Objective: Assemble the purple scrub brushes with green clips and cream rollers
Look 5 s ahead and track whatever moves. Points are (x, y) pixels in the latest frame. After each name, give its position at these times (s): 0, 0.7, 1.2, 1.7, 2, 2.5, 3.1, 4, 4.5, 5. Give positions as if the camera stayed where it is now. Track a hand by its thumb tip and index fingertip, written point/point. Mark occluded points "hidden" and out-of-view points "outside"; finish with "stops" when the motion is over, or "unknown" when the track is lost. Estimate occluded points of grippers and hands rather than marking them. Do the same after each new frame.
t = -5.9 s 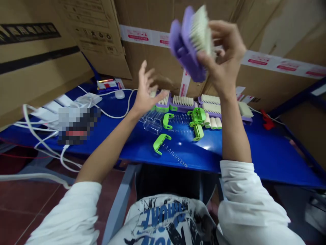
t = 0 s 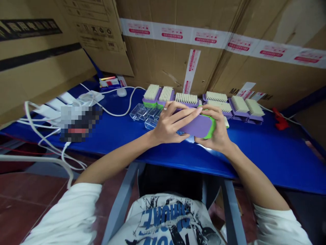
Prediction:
purple scrub brush: (193, 124) (186, 100) (167, 87) (185, 100) (187, 102) (186, 102) (188, 105) (189, 105) (188, 105) (195, 109)
green clip with spring: (211, 127) (193, 99) (150, 90) hidden hidden hidden hidden hidden hidden (175, 110)
cream roller: hidden hidden (225, 119) (221, 101) (231, 98) (230, 99) (220, 108) (217, 111) (215, 110) (228, 115)
left hand: (188, 128)/(202, 111) (190, 124)/(179, 84) (165, 92)/(163, 87) (183, 118)/(175, 90) (185, 121)/(174, 90) (185, 119)/(173, 89) (185, 119)/(174, 91) (186, 119)/(175, 90) (185, 121)/(175, 93) (185, 116)/(187, 115)
right hand: (190, 135)/(200, 112) (211, 114)/(212, 94) (224, 119)/(223, 113) (228, 103)/(221, 87) (232, 105)/(236, 83) (231, 104)/(232, 86) (222, 107)/(219, 97) (218, 108)/(218, 99) (217, 107)/(220, 106) (222, 126)/(214, 105)

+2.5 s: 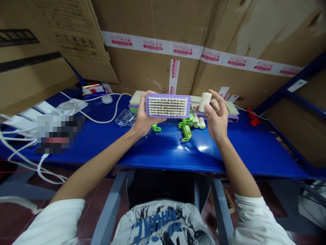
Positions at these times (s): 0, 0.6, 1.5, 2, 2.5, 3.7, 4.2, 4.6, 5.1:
purple scrub brush: (168, 106) (170, 109) (171, 109) (170, 109) (175, 112) (170, 140) (175, 142) (176, 142) (173, 142)
cream roller: (205, 102) (197, 111) (195, 113) (193, 112) (200, 115) (180, 130) (179, 131) (184, 130) (180, 131)
left hand: (169, 122)/(156, 95) (169, 122)/(157, 97) (169, 122)/(157, 97) (169, 123)/(158, 99) (167, 119)/(170, 119) (177, 146)/(172, 130) (175, 145)/(170, 127) (177, 145)/(172, 128) (174, 147)/(172, 119)
right hand: (204, 106)/(206, 91) (198, 109)/(196, 100) (196, 111)/(196, 103) (194, 110)/(198, 108) (196, 125)/(190, 108) (178, 137)/(169, 121) (177, 136)/(167, 124) (179, 137)/(173, 124) (177, 138)/(167, 126)

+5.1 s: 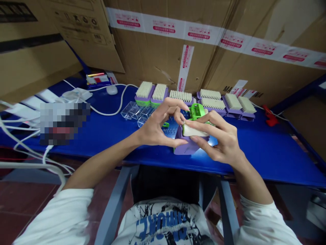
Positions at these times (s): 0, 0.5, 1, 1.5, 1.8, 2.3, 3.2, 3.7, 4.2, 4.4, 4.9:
purple scrub brush: (186, 142) (193, 143) (187, 144) (188, 131) (189, 124) (226, 97) (198, 107) (199, 111) (193, 109) stops
cream roller: (196, 130) (197, 130) (193, 124) (187, 103) (183, 90) (224, 68) (177, 98) (177, 99) (174, 94) (174, 93) (173, 96)
clear plastic cover: (143, 120) (143, 120) (143, 120) (143, 120) (143, 120) (150, 129) (178, 93) (177, 98) (175, 92) (174, 92) (170, 92)
right hand: (191, 137)/(181, 123) (198, 125)/(197, 126) (189, 138)/(191, 131) (186, 138)/(191, 99) (196, 141)/(185, 106) (205, 117)/(235, 81) (197, 116)/(201, 94) (195, 117)/(198, 98) (192, 117)/(194, 96) (192, 116)/(194, 97) (192, 117)/(196, 99)

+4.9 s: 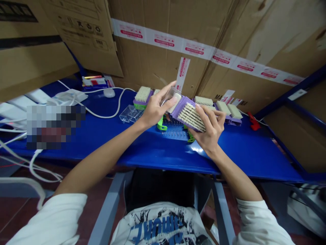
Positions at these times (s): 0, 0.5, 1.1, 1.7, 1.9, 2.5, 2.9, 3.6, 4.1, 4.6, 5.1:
purple scrub brush: (191, 114) (192, 114) (198, 110) (175, 118) (177, 91) (178, 93) stops
cream roller: (174, 103) (174, 99) (187, 90) hidden hidden hidden hidden hidden hidden hidden hidden
clear plastic cover: (172, 99) (175, 98) (188, 90) hidden hidden hidden hidden hidden hidden hidden hidden
left hand: (179, 101)/(179, 84) (186, 107)/(182, 80) (195, 124)/(191, 110) (174, 103)/(176, 108) (154, 77)/(165, 89) (150, 97)/(143, 91) (153, 98)/(146, 93) (155, 101)/(143, 85) (157, 106)/(146, 87) (153, 96)/(154, 89) (156, 98)/(157, 95)
right hand: (189, 121)/(194, 106) (190, 120)/(195, 104) (189, 121)/(210, 99) (190, 114)/(163, 92) (185, 104)/(180, 80) (185, 101)/(184, 88) (181, 99)/(183, 93) (189, 104)/(184, 95) (219, 110)/(215, 104) (205, 117)/(202, 105) (205, 117)/(204, 104)

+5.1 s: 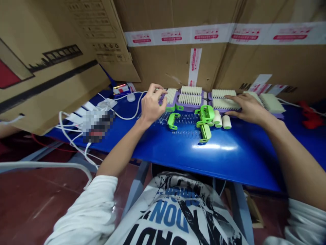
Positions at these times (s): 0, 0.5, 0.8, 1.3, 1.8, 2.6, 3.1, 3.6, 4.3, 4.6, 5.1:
purple scrub brush: (226, 105) (239, 89) (199, 110) (156, 68) (148, 78) (160, 92) (162, 93) (162, 94) (174, 101) (184, 110) (182, 107)
green clip with spring: (205, 133) (205, 133) (205, 133) (205, 133) (203, 132) (223, 122) (230, 113) (224, 118) (214, 120) (214, 125) (212, 124)
left hand: (165, 98)/(167, 95) (181, 107)/(179, 89) (190, 129)/(194, 103) (150, 76)/(150, 71) (158, 86)/(170, 84) (172, 99)/(175, 94) (174, 98)/(176, 98) (174, 96)/(177, 93) (189, 115)/(186, 105) (198, 133)/(193, 117) (198, 131)/(193, 116)
right hand: (224, 113)/(224, 98) (227, 104)/(243, 79) (196, 123)/(196, 104) (210, 135)/(207, 130) (201, 142)/(198, 135) (214, 131)/(222, 114) (218, 126)/(233, 107) (214, 128)/(226, 110) (205, 131)/(215, 108) (201, 133)/(210, 107) (200, 136)/(209, 106)

